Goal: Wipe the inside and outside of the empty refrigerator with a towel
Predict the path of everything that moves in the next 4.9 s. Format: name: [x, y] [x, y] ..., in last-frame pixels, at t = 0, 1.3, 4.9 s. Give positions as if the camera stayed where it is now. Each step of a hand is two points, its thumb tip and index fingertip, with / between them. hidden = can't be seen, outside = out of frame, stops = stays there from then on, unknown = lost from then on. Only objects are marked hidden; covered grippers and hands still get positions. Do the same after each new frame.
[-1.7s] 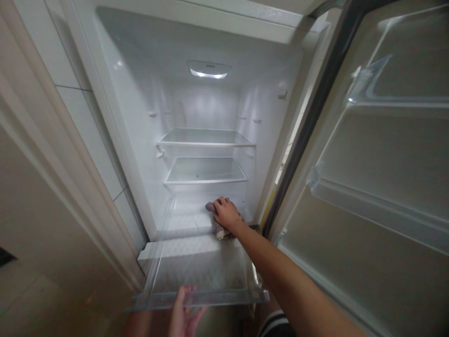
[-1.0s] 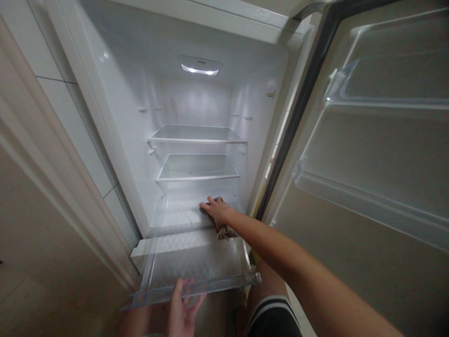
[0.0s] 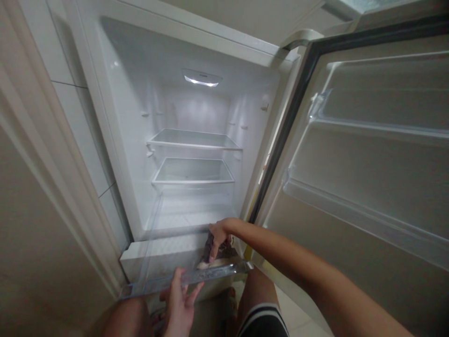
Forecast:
gray-brown towel: [216, 248] [207, 166] hidden
clear plastic fridge drawer: [188, 247] [192, 209] [192, 204]
left hand: [184, 266]/[178, 272] [194, 221]/[192, 220] [161, 234]/[177, 225]
right hand: [213, 266]/[209, 243] [205, 178]/[208, 161] unknown

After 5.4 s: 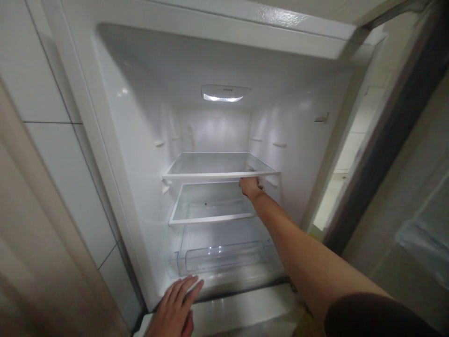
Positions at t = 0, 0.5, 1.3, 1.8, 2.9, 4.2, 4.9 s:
gray-brown towel: [251, 181] [252, 205] [238, 188] [199, 185] [241, 195] [198, 193] [199, 224]
right hand: [238, 191]/[241, 187] [240, 208]/[244, 199] [233, 181]/[236, 181] [193, 183]/[194, 176] [231, 185]/[239, 184] [187, 194]/[190, 195] [201, 212]/[196, 209]

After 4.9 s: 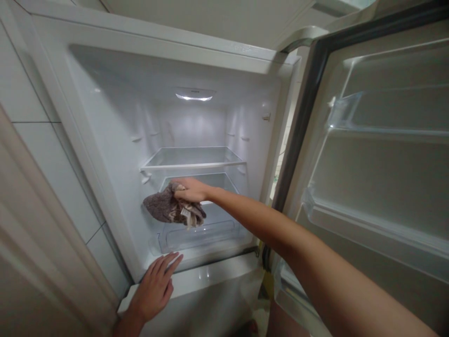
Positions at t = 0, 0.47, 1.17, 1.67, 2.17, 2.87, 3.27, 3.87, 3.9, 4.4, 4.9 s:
gray-brown towel: [174, 205] [197, 192] [203, 188] [188, 182] [180, 196] [222, 187] [206, 181] [176, 188] [176, 189] [195, 191] [217, 171]
right hand: [175, 196]/[172, 193] [186, 181]/[183, 181] [190, 191]/[198, 180] [175, 182]/[179, 174] [166, 201]/[167, 192] [211, 188]/[216, 181] [195, 183]/[197, 175] [162, 193]/[164, 184] [162, 194]/[164, 186] [184, 193]/[185, 185] [210, 166]/[213, 166]

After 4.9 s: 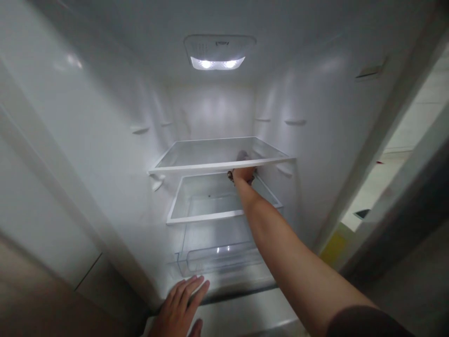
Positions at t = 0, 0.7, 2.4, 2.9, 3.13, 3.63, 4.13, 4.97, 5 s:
gray-brown towel: [243, 168] [195, 163] hidden [252, 157] [253, 163] [214, 176] [224, 157] [182, 172] [180, 173]
right hand: [234, 162]/[237, 161] [184, 164]/[182, 154] unknown

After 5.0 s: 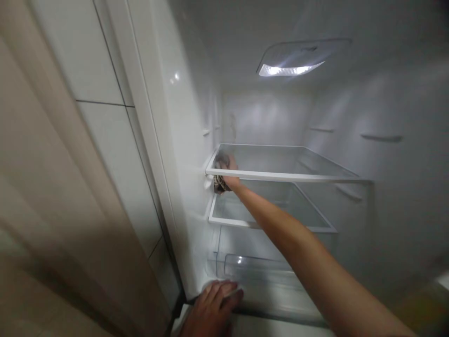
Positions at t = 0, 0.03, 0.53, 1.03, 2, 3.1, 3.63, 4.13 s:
gray-brown towel: [224, 173] [222, 174] [216, 217] [221, 209] [320, 204] hidden [295, 219] [291, 155]
left hand: [225, 312]/[239, 292] [223, 313]/[240, 292] [221, 315]/[242, 294] [220, 313]/[241, 293] [224, 312]/[243, 296] [218, 308]/[242, 294] [230, 296]/[246, 293] [194, 194]/[158, 165]

